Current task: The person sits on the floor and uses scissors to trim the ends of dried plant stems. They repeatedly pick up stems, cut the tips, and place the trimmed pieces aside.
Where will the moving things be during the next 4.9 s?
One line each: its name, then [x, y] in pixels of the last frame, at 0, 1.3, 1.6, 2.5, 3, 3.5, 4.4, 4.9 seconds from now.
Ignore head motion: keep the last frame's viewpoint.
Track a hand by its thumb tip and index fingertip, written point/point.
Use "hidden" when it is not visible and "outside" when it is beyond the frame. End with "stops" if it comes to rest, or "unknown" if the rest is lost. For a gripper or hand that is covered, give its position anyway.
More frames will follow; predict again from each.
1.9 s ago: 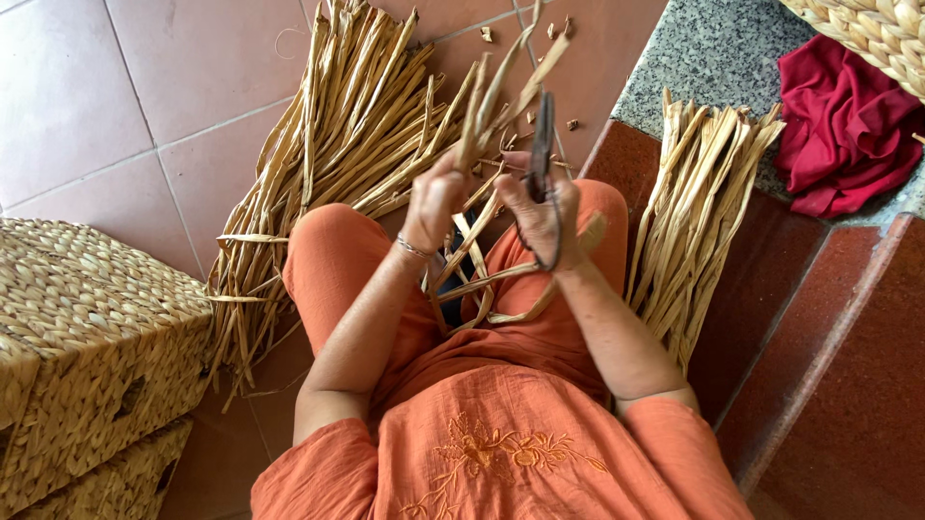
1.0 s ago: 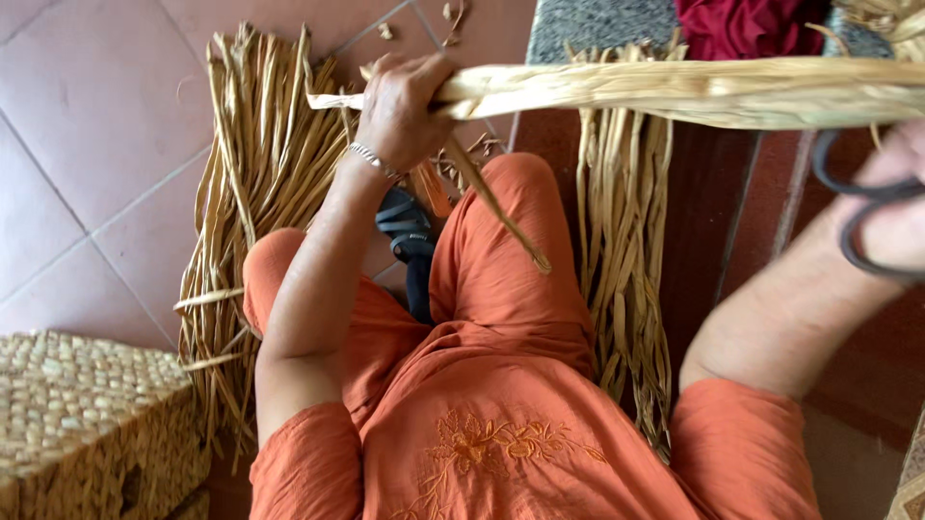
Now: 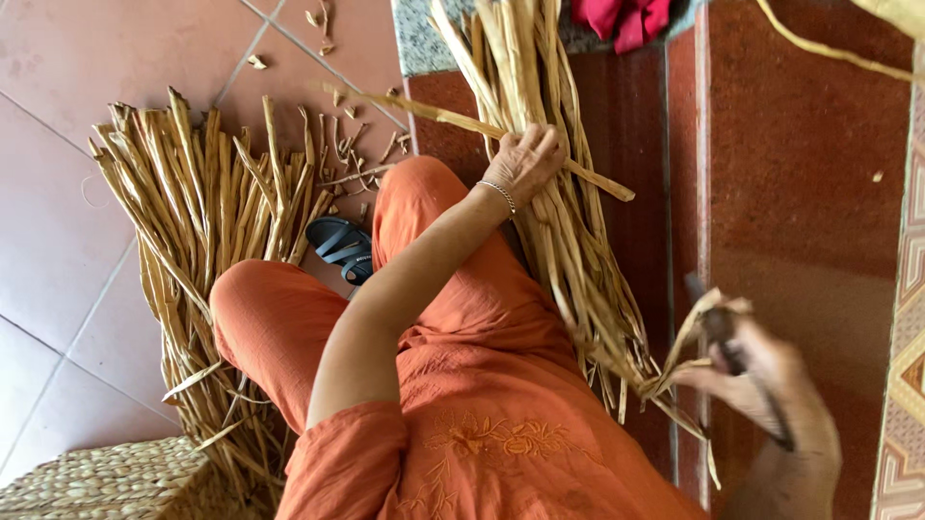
metal scissors: [730, 351] [567, 221] [571, 208] [633, 227] [572, 241] [574, 210] [470, 125] [458, 110]
bunch of dried stems: [556, 195] [525, 175] hidden hidden hidden hidden hidden hidden
single dried stem: [484, 130] [472, 152] [348, 81] [497, 148] hidden hidden hidden hidden
left hand: [531, 160]/[556, 144] [496, 160]/[495, 146] [371, 59]/[378, 69] [538, 165]/[509, 132] [555, 149]/[549, 100] [332, 159]/[333, 150] [357, 301]/[354, 295] [312, 206]/[292, 189]
right hand: [713, 334]/[707, 339] [546, 226]/[564, 218] [556, 211]/[566, 216] [607, 217]/[614, 207] [554, 249]/[555, 235] [553, 220]/[555, 206] [446, 130]/[449, 126] [433, 117]/[438, 108]

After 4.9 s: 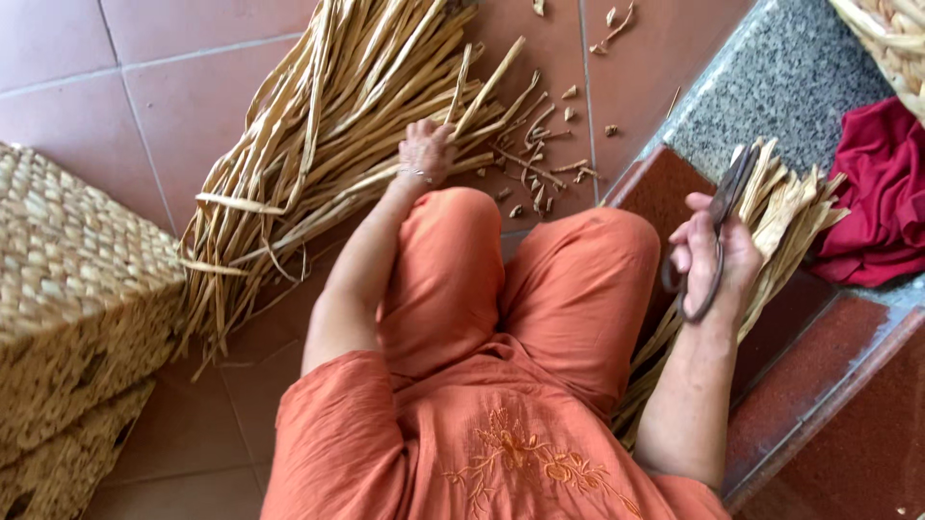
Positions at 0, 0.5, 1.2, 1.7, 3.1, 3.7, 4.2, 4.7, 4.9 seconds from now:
metal scissors: [714, 224] [571, 187] [561, 177] [552, 183] [662, 179] [665, 187] [640, 163] [620, 167] [601, 167]
bunch of dried stems: [412, 166] [429, 148] [505, 186] [509, 189] [523, 166] [519, 175] [545, 126] [538, 166] [506, 187]
left hand: [459, 147]/[458, 119] [493, 85]/[487, 69] [532, 136]/[538, 131] [532, 133]/[534, 138] [551, 168]/[550, 157] [545, 184]/[563, 170] [556, 138]/[559, 123] [567, 169]/[574, 146] [557, 151]/[560, 138]
right hand: [695, 213]/[690, 203] [593, 175]/[550, 167] [552, 182]/[547, 155] [544, 184]/[544, 156] [712, 188]/[647, 146] [666, 165]/[654, 147] [621, 144]/[627, 131] [577, 161]/[608, 136] [573, 163]/[586, 136]

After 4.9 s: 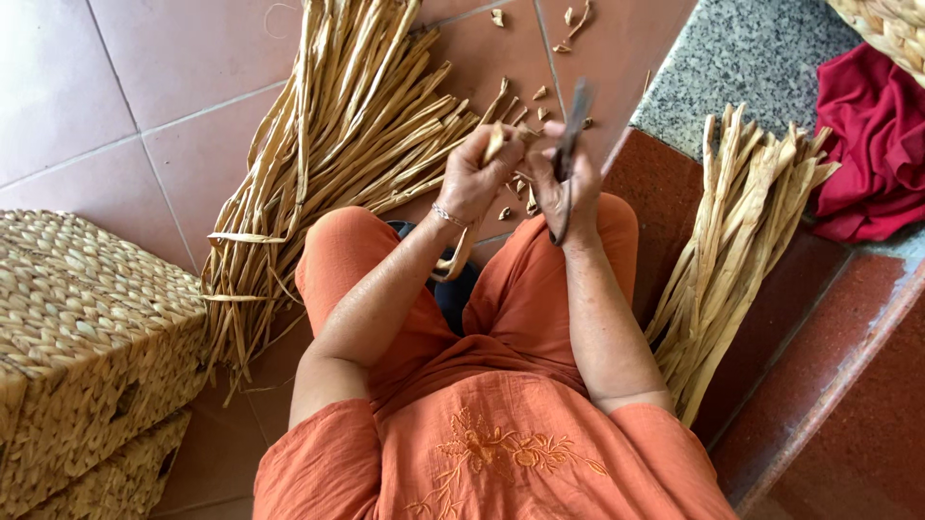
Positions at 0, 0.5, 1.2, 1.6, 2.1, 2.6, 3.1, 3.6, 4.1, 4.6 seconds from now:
metal scissors: [565, 156] [517, 176] [533, 166] [577, 154] [572, 156] [529, 159] [510, 175] [513, 177] [573, 159] [571, 159]
bunch of dried stems: [477, 188] [466, 191] [461, 196] [433, 134] [444, 173] [462, 175] [455, 184] [455, 190] [421, 149] [429, 179]
left hand: [519, 146]/[522, 135] [495, 138]/[499, 141] [489, 142]/[492, 149] [470, 120]/[457, 121] [465, 168]/[479, 154] [500, 135]/[495, 136] [491, 138]/[490, 142] [492, 150]/[493, 152] [442, 89]/[433, 96] [477, 166]/[469, 155]
right hand: [535, 155]/[547, 129] [509, 180]/[508, 150] [529, 161]/[520, 157] [613, 135]/[557, 135] [601, 135]/[549, 139] [514, 161]/[520, 137] [500, 176]/[501, 167] [505, 175]/[504, 173] [600, 140]/[549, 149] [601, 139]/[547, 150]

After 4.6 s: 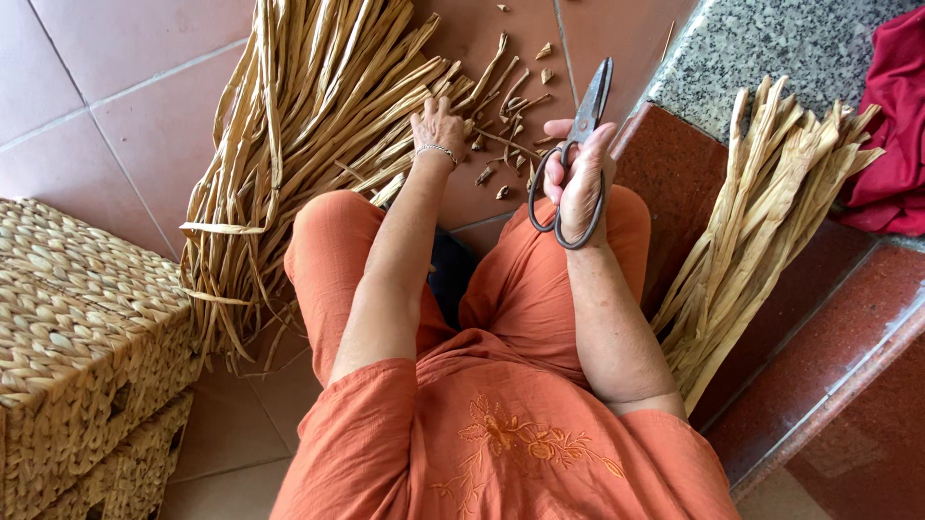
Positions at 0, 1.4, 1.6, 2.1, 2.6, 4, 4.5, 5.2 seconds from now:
metal scissors: [578, 147] [506, 170] [505, 164] [533, 147] [577, 146] [530, 150] [503, 169] [532, 150]
bunch of dried stems: [419, 152] [445, 171] [444, 169] [443, 172] [437, 137] [456, 178] [443, 177] [444, 179]
left hand: [471, 137]/[463, 124] [475, 118]/[479, 118] [472, 115]/[477, 120] [469, 111]/[470, 117] [475, 115]/[463, 113] [491, 133]/[489, 123] [478, 126]/[476, 123] [479, 124]/[481, 126]
right hand: [615, 128]/[551, 132] [493, 169]/[496, 158] [493, 162]/[500, 159] [531, 142]/[510, 150] [616, 126]/[551, 132] [494, 162]/[510, 140] [487, 179]/[489, 142] [509, 152]/[503, 139]

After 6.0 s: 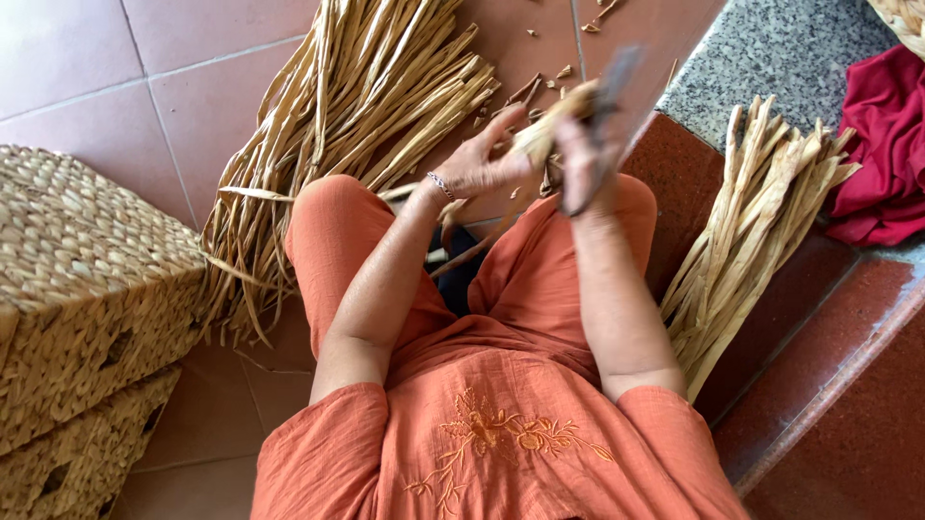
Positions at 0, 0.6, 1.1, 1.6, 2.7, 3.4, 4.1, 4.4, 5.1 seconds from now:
metal scissors: [598, 123] [881, 140] [814, 302] [780, 369] [613, 184] [655, 167] [613, 171] [625, 183] [692, 161]
bunch of dried stems: [506, 162] [672, 92] [626, 180] [568, 176] [386, 144] [401, 145] [416, 146] [419, 147] [439, 164]
left hand: [523, 171]/[515, 110] [452, 179]/[437, 123] [539, 127]/[616, 107] [432, 13]/[452, 13] [432, 91]/[444, 99] [456, 121]/[466, 124] [475, 149]/[482, 144] [480, 149]/[485, 145] [490, 183]/[485, 174]
right hand: [568, 119]/[567, 110] [897, 82]/[857, 103] [766, 280]/[777, 289] [767, 359]/[764, 346] [629, 214]/[598, 136] [660, 173]/[629, 135] [625, 173]/[594, 151] [613, 194]/[622, 139] [703, 153]/[657, 130]

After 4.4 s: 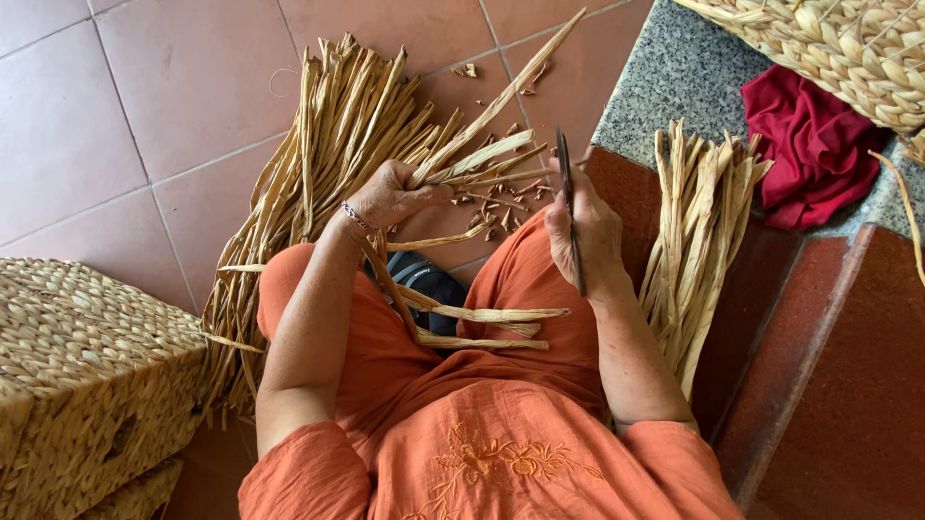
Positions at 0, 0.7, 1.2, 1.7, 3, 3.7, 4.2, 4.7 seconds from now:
metal scissors: [568, 199] [620, 174] [552, 209] [633, 219] outside [618, 260] [549, 195] [544, 198]
bunch of dried stems: [393, 202] [413, 214] [466, 193] [565, 197] [663, 316] hidden hidden hidden
large bundle of dried stems: [318, 181] [318, 181] [318, 181] [318, 181] [318, 181] [318, 181] [315, 208] [321, 207]
left hand: [446, 196]/[450, 193] [460, 223]/[455, 217] [490, 170]/[489, 152] [506, 235]/[520, 197] [676, 260]/[702, 250] [414, 128]/[410, 116] [335, 218]/[257, 185] [325, 215]/[287, 207]
right hand: [557, 207]/[560, 166] [623, 163]/[588, 155] [534, 195]/[519, 183] [639, 166]/[623, 187] outside/[855, 512] [607, 255]/[590, 242] [541, 183]/[527, 181] [529, 189]/[522, 185]

